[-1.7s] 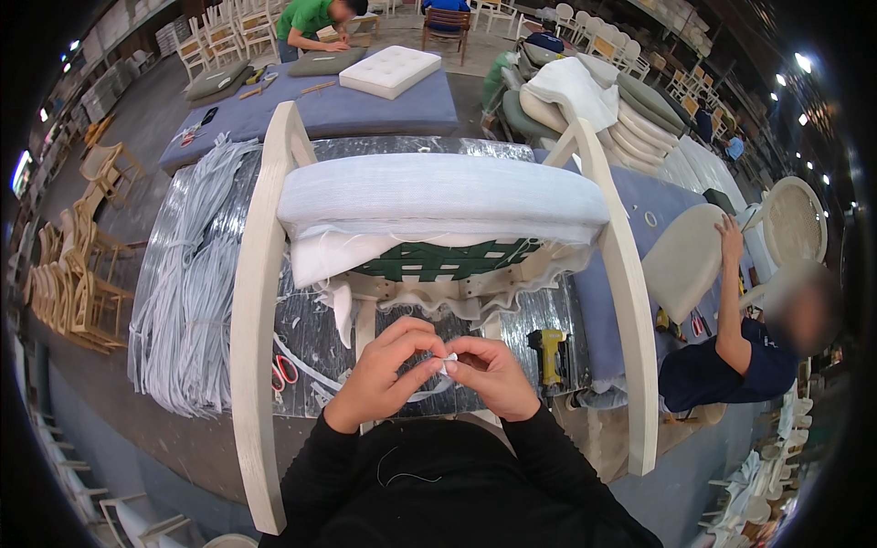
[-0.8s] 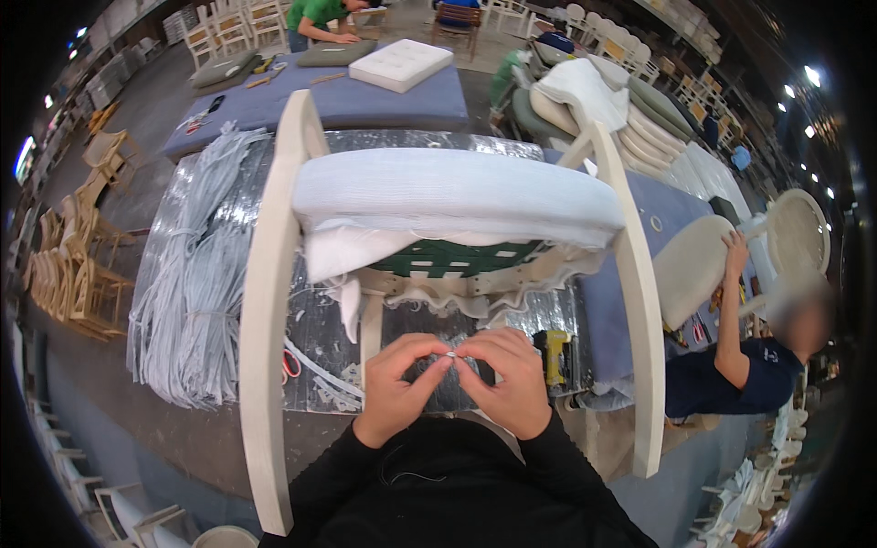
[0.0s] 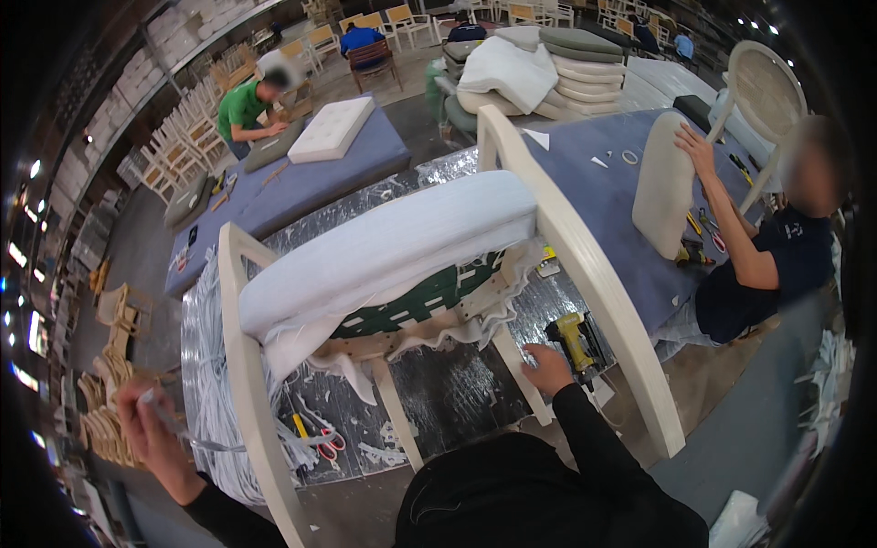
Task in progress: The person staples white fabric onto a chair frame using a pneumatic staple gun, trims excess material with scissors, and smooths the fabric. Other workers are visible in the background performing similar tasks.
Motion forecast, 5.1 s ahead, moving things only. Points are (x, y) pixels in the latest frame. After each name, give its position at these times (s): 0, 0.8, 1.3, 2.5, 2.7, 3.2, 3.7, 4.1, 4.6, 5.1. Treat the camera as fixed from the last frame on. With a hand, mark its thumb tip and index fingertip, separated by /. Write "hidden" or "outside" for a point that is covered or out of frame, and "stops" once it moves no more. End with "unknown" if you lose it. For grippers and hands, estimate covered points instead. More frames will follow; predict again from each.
light blue fabric piping strip: (192, 441) (503, 211) (506, 211) (496, 216) (495, 217) (495, 216) (494, 224) (490, 232) (480, 235) (410, 264)
yellow pneumatic staple gun: (573, 342) (573, 332) (532, 332) (535, 283) (538, 283) (541, 280) (543, 281) (543, 282) (541, 276) (551, 291)
left hand: (153, 393)/(150, 382) (522, 215)/(520, 205) (527, 210)/(526, 204) (518, 213)/(519, 207) (518, 212)/(519, 206) (519, 212)/(519, 205) (520, 212)/(506, 173) (521, 212)/(504, 175) (519, 211)/(500, 175) (453, 210)/(444, 177)
right hand: (526, 366)/(530, 347) (570, 348)/(582, 334) (514, 338)/(507, 329) (546, 274)/(532, 242) (559, 276)/(536, 240) (556, 272)/(537, 239) (526, 276)/(538, 241) (529, 266)/(538, 235) (515, 280)/(529, 250) (541, 280)/(508, 271)

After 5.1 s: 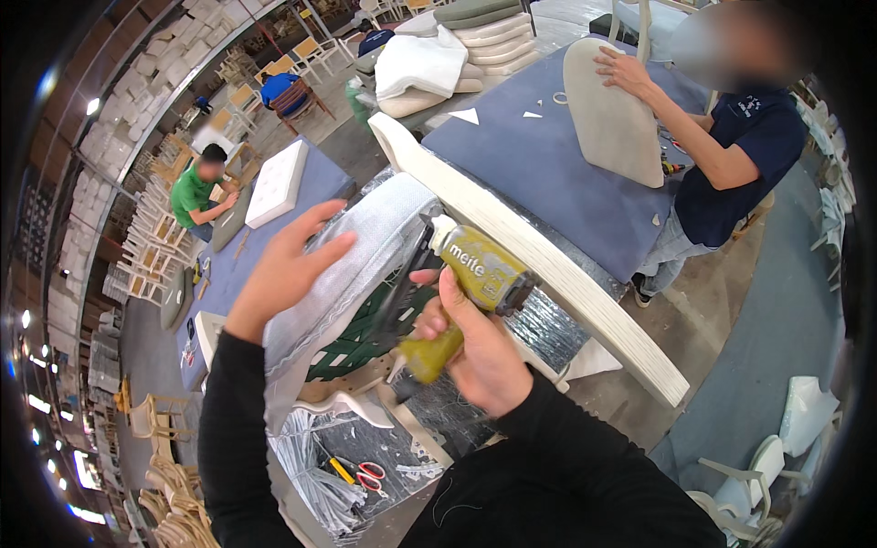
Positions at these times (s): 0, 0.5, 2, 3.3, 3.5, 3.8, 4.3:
light blue fabric piping strip: (336, 304) (284, 358) (293, 345) (364, 263) stops
yellow pneumatic staple gun: (459, 281) (421, 280) (409, 278) (458, 283) stops
left hand: (349, 241)/(338, 211) (276, 288)/(283, 292) (283, 286)/(282, 297) (398, 234)/(369, 250) (402, 233)/(374, 249) (400, 232)/(371, 253) (389, 241)/(356, 260)
right hand: (449, 272)/(419, 276) (446, 246)/(407, 248) (437, 231)/(407, 239) (439, 309)/(444, 269) (439, 305)/(441, 268) (440, 303)/(440, 271) (433, 318)/(438, 269)

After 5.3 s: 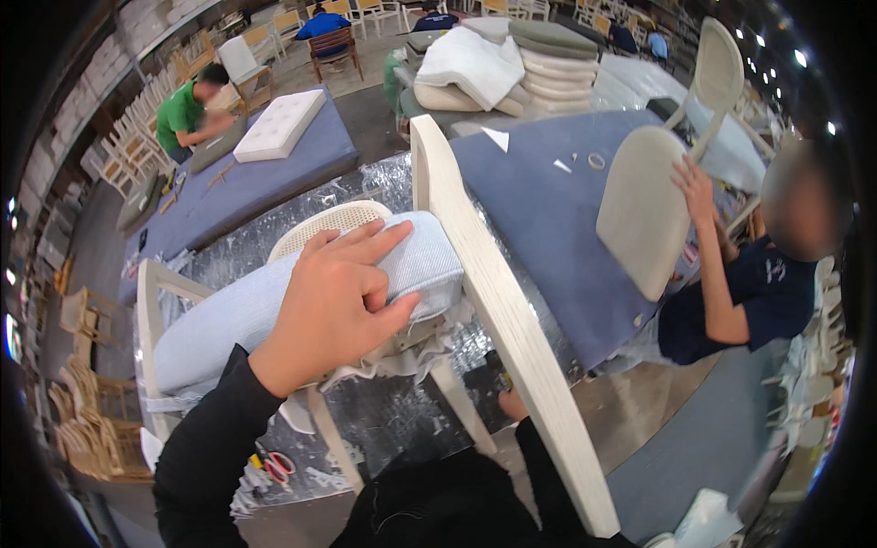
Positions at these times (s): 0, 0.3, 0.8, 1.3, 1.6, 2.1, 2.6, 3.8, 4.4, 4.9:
light blue fabric piping strip: (411, 292) (434, 305) (457, 369) (455, 383) (372, 368) (299, 356) (315, 338) (347, 267) stops
yellow pneumatic staple gun: (499, 373) (499, 371) (499, 371) (499, 371) (499, 371) (499, 371) (501, 360) (261, 431) (242, 422) (240, 424)
left hand: (402, 305)/(354, 317) (402, 311)/(352, 321) (401, 327)/(359, 330) (397, 330)/(356, 330) (317, 372)/(280, 369) (105, 430)/(101, 432) (206, 421)/(198, 411) (183, 378)/(175, 383) stops
right hand: (483, 380)/(489, 356) (496, 361)/(498, 338) (474, 288)/(467, 184) (473, 293)/(475, 182) (519, 299)/(530, 229) (530, 391)/(538, 370) (509, 376)/(516, 355) (254, 441)/(254, 415) (229, 428)/(232, 416) (228, 433)/(228, 407)

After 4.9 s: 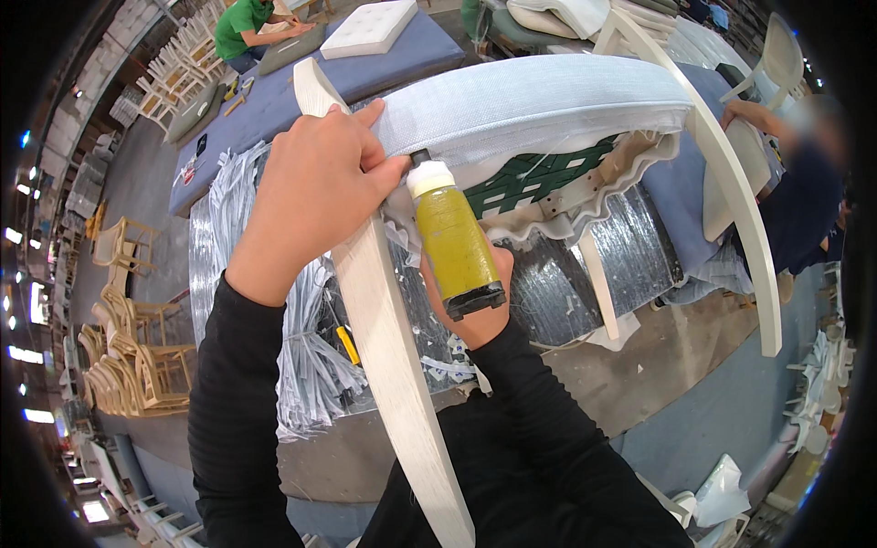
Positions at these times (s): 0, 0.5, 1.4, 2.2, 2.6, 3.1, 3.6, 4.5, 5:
light blue fabric piping strip: (507, 126) (501, 112) (483, 123) (497, 123) (497, 120) (485, 123) (494, 122) (512, 122) (510, 127)
yellow pneumatic staple gun: (452, 240) (520, 223) (651, 178) (652, 176) (644, 177) (636, 178) (649, 174) (642, 175) (646, 181)
left hand: (394, 160)/(356, 176) (393, 160)/(354, 174) (642, 108)/(641, 69) (636, 108)/(632, 65) (633, 109)/(629, 62) (621, 107)/(627, 61) (602, 113)/(595, 58) (586, 115)/(579, 55) (580, 116)/(580, 55)
right hand: (420, 261)/(437, 218) (492, 255)/(504, 226) (631, 191)/(656, 165) (630, 185)/(648, 164) (621, 188)/(639, 168) (616, 190)/(632, 169) (624, 179)/(629, 163) (617, 177)/(616, 165) (619, 184)/(621, 171)

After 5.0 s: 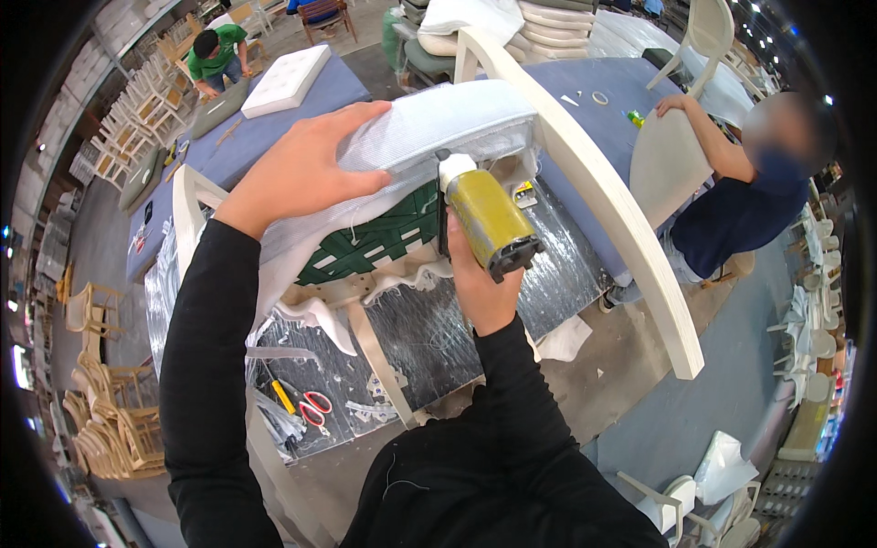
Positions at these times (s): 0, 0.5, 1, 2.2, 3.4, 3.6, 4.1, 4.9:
light blue fabric piping strip: (391, 174) (382, 171) (376, 179) (378, 178) (371, 183) (371, 183) (375, 180) (359, 192)
yellow pneumatic staple gun: (486, 216) (495, 217) (465, 225) (462, 225) (442, 229) (443, 227) (429, 232) (410, 245)
left hand: (379, 177)/(383, 106) (375, 177)/(385, 107) (374, 181)/(384, 111) (366, 185)/(378, 111) (347, 198)/(349, 123) (340, 201)/(336, 129) (341, 205)/(336, 130) (316, 219)/(320, 138)
right hand: (444, 231)/(457, 213) (453, 231)/(457, 217) (426, 247)/(448, 217) (423, 242)/(433, 237) (403, 249)/(413, 232) (404, 242)/(418, 224) (393, 249)/(407, 233) (372, 261)/(387, 245)

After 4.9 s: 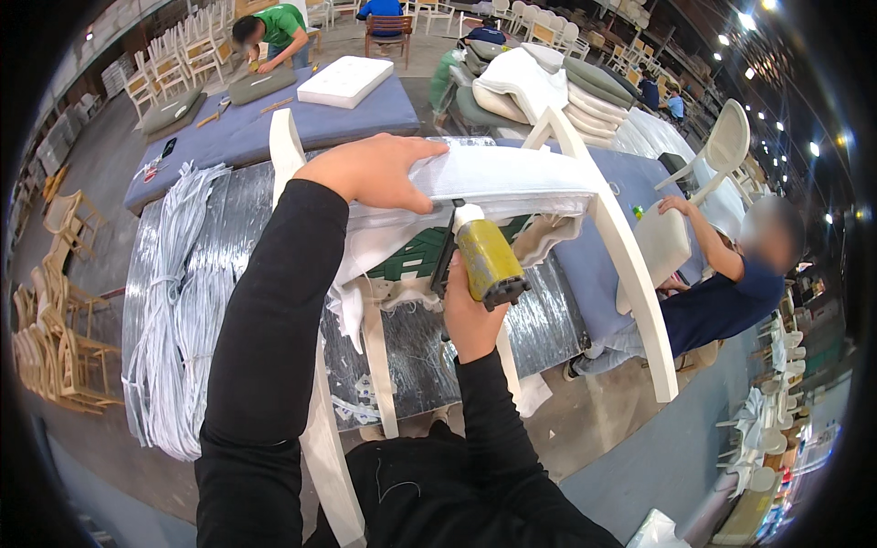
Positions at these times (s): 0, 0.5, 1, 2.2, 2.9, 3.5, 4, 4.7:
yellow pneumatic staple gun: (485, 255) (480, 258) (471, 259) (457, 263) (450, 266) (442, 265) (426, 269) (414, 270)
left hand: (425, 207)/(440, 146) (416, 210)/(430, 147) (406, 155)/(393, 151) (408, 151)/(386, 152) (409, 149)/(385, 150) (412, 151)/(385, 151) (412, 155)/(383, 149) (406, 157)/(384, 156)
right hand: (452, 258)/(463, 250) (446, 260)/(456, 256) (434, 265)/(441, 260) (419, 268)/(424, 263) (410, 271)/(418, 259) (404, 275)/(411, 263) (386, 280)/(398, 265) (376, 292)/(389, 270)

